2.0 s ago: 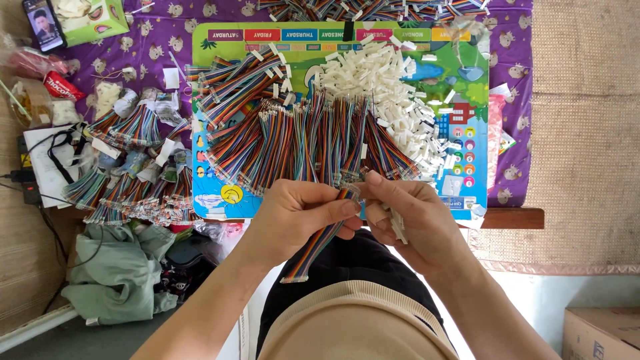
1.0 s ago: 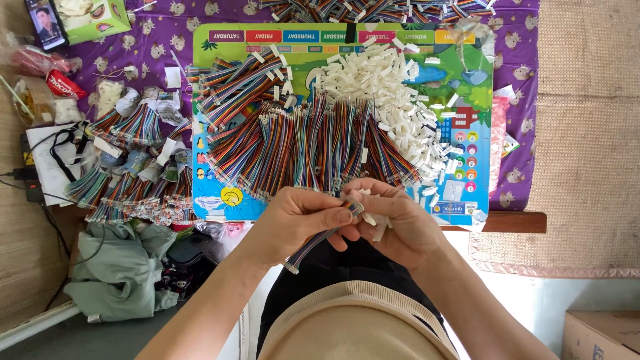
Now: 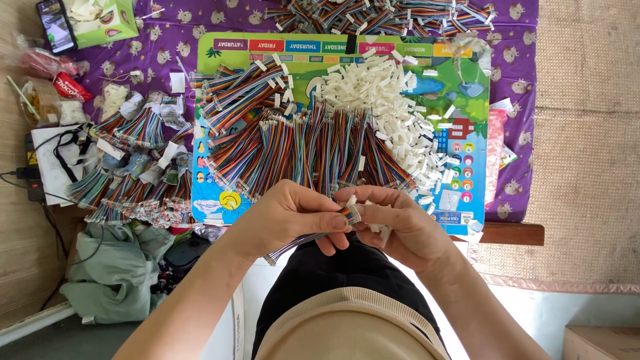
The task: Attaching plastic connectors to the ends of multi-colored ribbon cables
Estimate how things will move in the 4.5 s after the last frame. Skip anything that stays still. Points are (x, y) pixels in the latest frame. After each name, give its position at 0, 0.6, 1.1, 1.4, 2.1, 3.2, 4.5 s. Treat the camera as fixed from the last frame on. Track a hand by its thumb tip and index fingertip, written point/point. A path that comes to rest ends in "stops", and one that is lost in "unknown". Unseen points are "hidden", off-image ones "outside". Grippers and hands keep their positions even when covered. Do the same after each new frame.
multi-colored ribbon cable: (308, 237) (281, 230) (275, 234) (271, 235) (273, 239) (276, 244) (331, 226)
handful of white plastic connectors: (378, 228) (382, 234) (382, 242) (379, 234) (379, 229) (383, 247) (376, 234)
white plastic connector: (353, 209) (347, 216) (341, 224) (340, 225) (340, 233) (344, 240) (341, 229)
left hand: (348, 225)/(351, 228) (331, 225)/(327, 232) (325, 235)/(325, 239) (322, 237)/(324, 239) (323, 241)/(323, 245) (327, 249)/(329, 253) (330, 239)/(330, 250)
right hand: (355, 213)/(339, 197) (356, 219)/(342, 208) (349, 231)/(337, 216) (347, 234)/(336, 217) (348, 241)/(338, 222) (349, 246)/(339, 228) (339, 236)/(339, 224)

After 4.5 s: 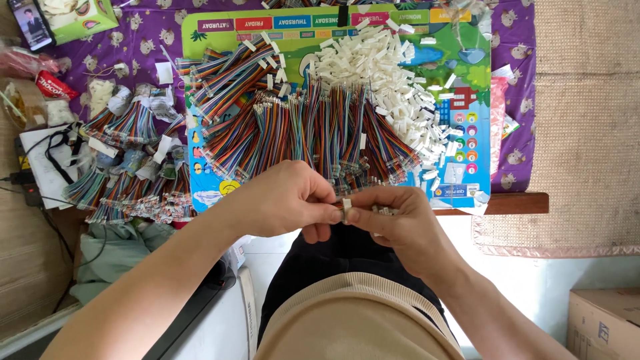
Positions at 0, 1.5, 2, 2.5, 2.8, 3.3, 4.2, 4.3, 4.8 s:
multi-colored ribbon cable: hidden hidden (328, 140) (349, 137) (353, 135) (329, 163) (335, 221) (331, 224) (325, 218)
handful of white plastic connectors: (384, 210) (401, 190) (368, 197) (389, 218) hidden hidden hidden hidden (397, 207)
left hand: (338, 218)/(338, 230) (300, 136)/(290, 144) (321, 160)/(320, 181) (351, 175)/(345, 180) (361, 190)/(370, 188) (320, 112)/(336, 111) (369, 192)/(372, 195) (371, 191)/(376, 196) (363, 187)/(364, 191)
right hand: (346, 215)/(345, 203) (392, 152)/(375, 160) (342, 170)/(338, 183) (371, 184)/(355, 203) (359, 199)/(354, 204) (358, 224)/(348, 221) (368, 166)/(359, 166) (376, 165)/(364, 164) (375, 163)/(359, 170)

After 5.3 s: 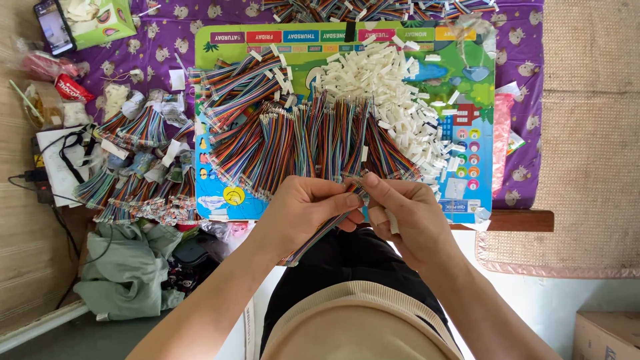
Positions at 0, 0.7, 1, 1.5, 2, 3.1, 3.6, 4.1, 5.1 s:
multi-colored ribbon cable: (320, 231) (317, 235) (321, 235) (318, 235) (299, 225) (293, 229) (291, 230) (284, 230) (338, 221)
white plastic connector: hidden hidden hidden (348, 204) (362, 206) (359, 214) (356, 213) (350, 217) (349, 221)
left hand: (360, 200)/(361, 203) (355, 214)/(359, 215) (354, 217)/(359, 219) (355, 231)/(357, 233) (348, 220)/(347, 223) (345, 227)/(351, 227) (339, 225)/(347, 226) (334, 227)/(340, 228) (335, 229)/(337, 237)
right hand: (373, 174)/(361, 202) (377, 201)/(351, 178) (364, 202)/(360, 189) (352, 210)/(345, 200) (370, 210)/(361, 197) (366, 218)/(358, 207) (360, 218)/(356, 209) (353, 224)/(353, 213) (350, 223)/(348, 218)

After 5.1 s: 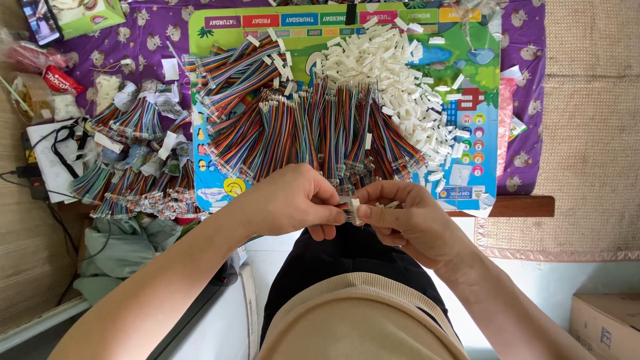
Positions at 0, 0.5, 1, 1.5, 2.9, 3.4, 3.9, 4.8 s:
multi-colored ribbon cable: (345, 210) (347, 206) (298, 223) (345, 211) hidden hidden hidden hidden
multi-colored ribbon cable: hidden hidden hidden hidden hidden (338, 144) (333, 140) (320, 224)
handful of white plastic connectors: (389, 207) (387, 206) (395, 205) (393, 205) hidden (370, 215) hidden hidden
left hand: (342, 218)/(344, 227) (345, 217)/(346, 230) (337, 203)/(342, 215) (340, 215)/(343, 230) (313, 170)/(295, 181) (346, 156)/(347, 166) (354, 159)/(357, 165) (356, 193)/(363, 197)
right hand: (357, 212)/(354, 207) (354, 209)/(353, 203) (358, 213)/(355, 203) (360, 214)/(356, 204) (354, 173)/(350, 179) (344, 186)/(346, 196) (349, 198)/(351, 217) (355, 156)/(353, 187)

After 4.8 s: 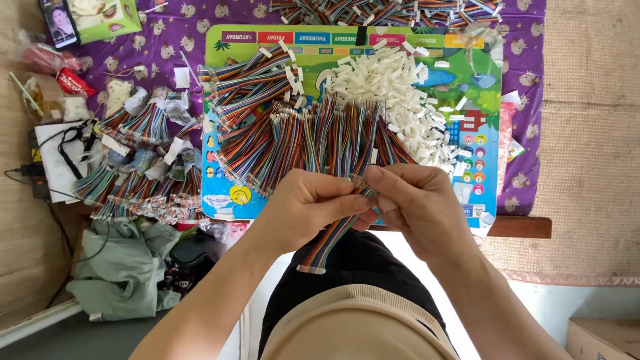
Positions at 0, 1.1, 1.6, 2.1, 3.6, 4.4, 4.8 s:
multi-colored ribbon cable: (332, 233) (333, 244) (332, 245) (329, 241) (317, 225) (327, 220) (317, 222)
handful of white plastic connectors: hidden (405, 233) (403, 231) (400, 229) (382, 205) (380, 195) (377, 215)
white plastic connector: hidden hidden hidden hidden hidden (361, 177) (357, 193)
left hand: (369, 204)/(375, 208) (362, 214)/(367, 214) (371, 216)/(377, 220) (368, 208)/(374, 216) (348, 200)/(353, 209) (358, 202)/(364, 203) (350, 206)/(355, 207)
right hand: (368, 168)/(365, 198) (372, 185)/(368, 205) (367, 186)/(358, 198) (374, 185)/(368, 201) (375, 186)/(358, 174) (367, 174)/(360, 163) (357, 192)/(349, 182)

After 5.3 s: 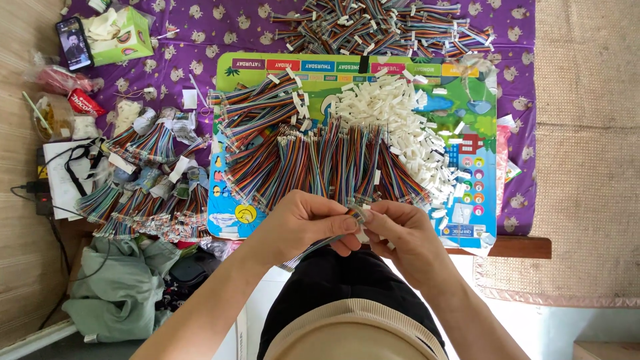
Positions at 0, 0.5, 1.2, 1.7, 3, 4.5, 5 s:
multi-colored ribbon cable: (320, 243) (319, 250) (315, 258) (319, 253) (365, 234) (362, 240) (343, 228)
handful of white plastic connectors: (380, 240) (399, 250) (413, 258) (417, 245) (405, 233) (400, 238) (394, 225)
white plastic connector: (365, 212) (367, 232) (375, 244) (379, 247) (373, 231) (370, 237) (366, 225)
left hand: (358, 225)/(361, 230) (360, 237)/(361, 242) (364, 261)/(358, 266) (366, 254)/(364, 262) (366, 247)/(366, 256) (359, 247)/(357, 265) (355, 231)/(342, 245)
right hand: (363, 215)/(357, 216) (371, 228)/(358, 218) (380, 249)/(371, 235) (385, 253)/(377, 238) (376, 236)/(373, 231) (371, 242)/(370, 236) (366, 227)/(364, 221)

